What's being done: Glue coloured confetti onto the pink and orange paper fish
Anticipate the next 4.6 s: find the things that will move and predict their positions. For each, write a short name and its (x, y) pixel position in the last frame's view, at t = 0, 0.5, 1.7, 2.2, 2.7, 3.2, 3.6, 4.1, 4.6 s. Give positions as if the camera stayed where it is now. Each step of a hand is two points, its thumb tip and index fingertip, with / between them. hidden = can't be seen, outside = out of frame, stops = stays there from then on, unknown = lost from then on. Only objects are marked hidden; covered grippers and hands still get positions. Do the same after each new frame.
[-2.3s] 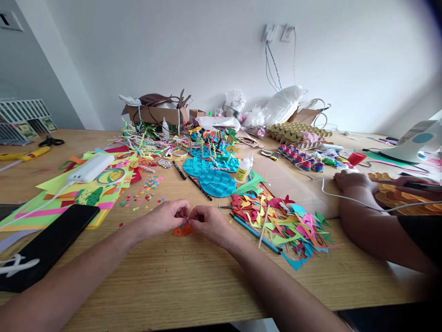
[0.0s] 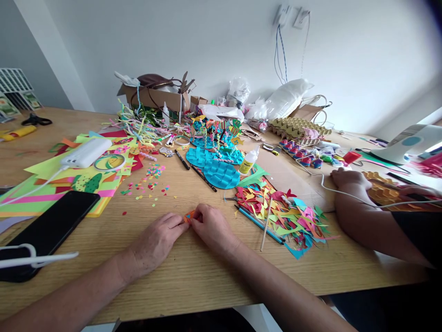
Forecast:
left hand: (179, 230)/(190, 228) (170, 226)/(188, 228) (169, 227)/(187, 228) (170, 227)/(188, 228) (170, 227)/(188, 229) (170, 227)/(188, 228) (170, 221)/(186, 224) (118, 186)/(121, 191) (133, 184)/(130, 183)
right hand: (195, 220)/(193, 220) (200, 222)/(191, 225) (197, 223)/(189, 228) (197, 221)/(188, 225) (197, 221)/(189, 224) (198, 221)/(189, 224) (201, 217)/(192, 218) (207, 229)/(197, 235) (207, 235)/(201, 243)

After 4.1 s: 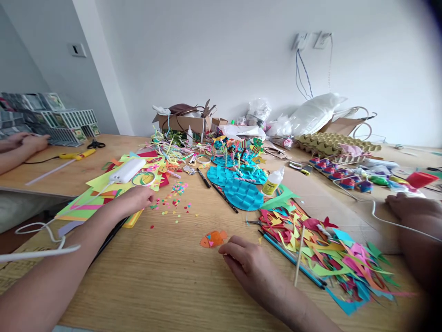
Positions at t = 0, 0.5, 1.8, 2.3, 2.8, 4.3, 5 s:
left hand: (148, 201)/(150, 205) (160, 199)/(157, 198) (215, 226)/(212, 228) (216, 228)/(214, 232) (217, 230)/(214, 233) (198, 240)/(207, 247) (198, 240)/(207, 247)
right hand: (228, 254)/(217, 259) (228, 261)/(221, 269) (220, 229)/(217, 232) (221, 230)/(218, 234) (221, 232)/(217, 234) (217, 237)/(214, 238) (217, 232)/(214, 233)

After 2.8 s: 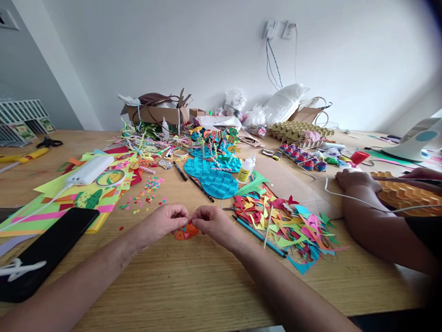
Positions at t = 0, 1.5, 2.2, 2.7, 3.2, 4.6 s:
left hand: (189, 222)/(187, 225) (171, 234)/(182, 240) stops

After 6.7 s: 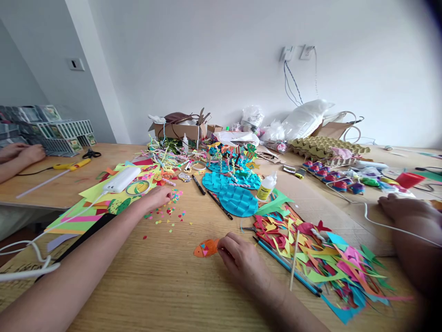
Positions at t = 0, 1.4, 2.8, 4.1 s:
left hand: (172, 200)/(172, 196) (158, 207)/(158, 210) (163, 207)/(159, 207) (160, 205)/(156, 208)

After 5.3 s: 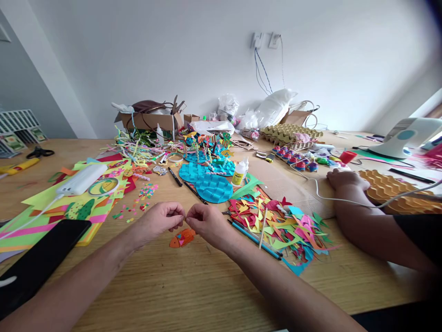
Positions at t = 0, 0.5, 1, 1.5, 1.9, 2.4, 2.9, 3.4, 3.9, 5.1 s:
small confetti dot: (185, 218) (187, 220) (187, 222) (189, 231) hidden hidden hidden hidden hidden hidden
left hand: (184, 219)/(184, 222) (183, 223)/(186, 222) (182, 222)/(183, 226) (173, 233)/(175, 237) (169, 244)/(177, 250) stops
right hand: (189, 221)/(187, 224) (191, 223)/(189, 227) (191, 225)/(188, 227) (194, 232)/(190, 236) (193, 239)/(189, 242) (193, 235)/(189, 240) (189, 234)/(184, 239) (188, 234)/(183, 240) (188, 237)/(187, 239) (189, 238)/(185, 242)

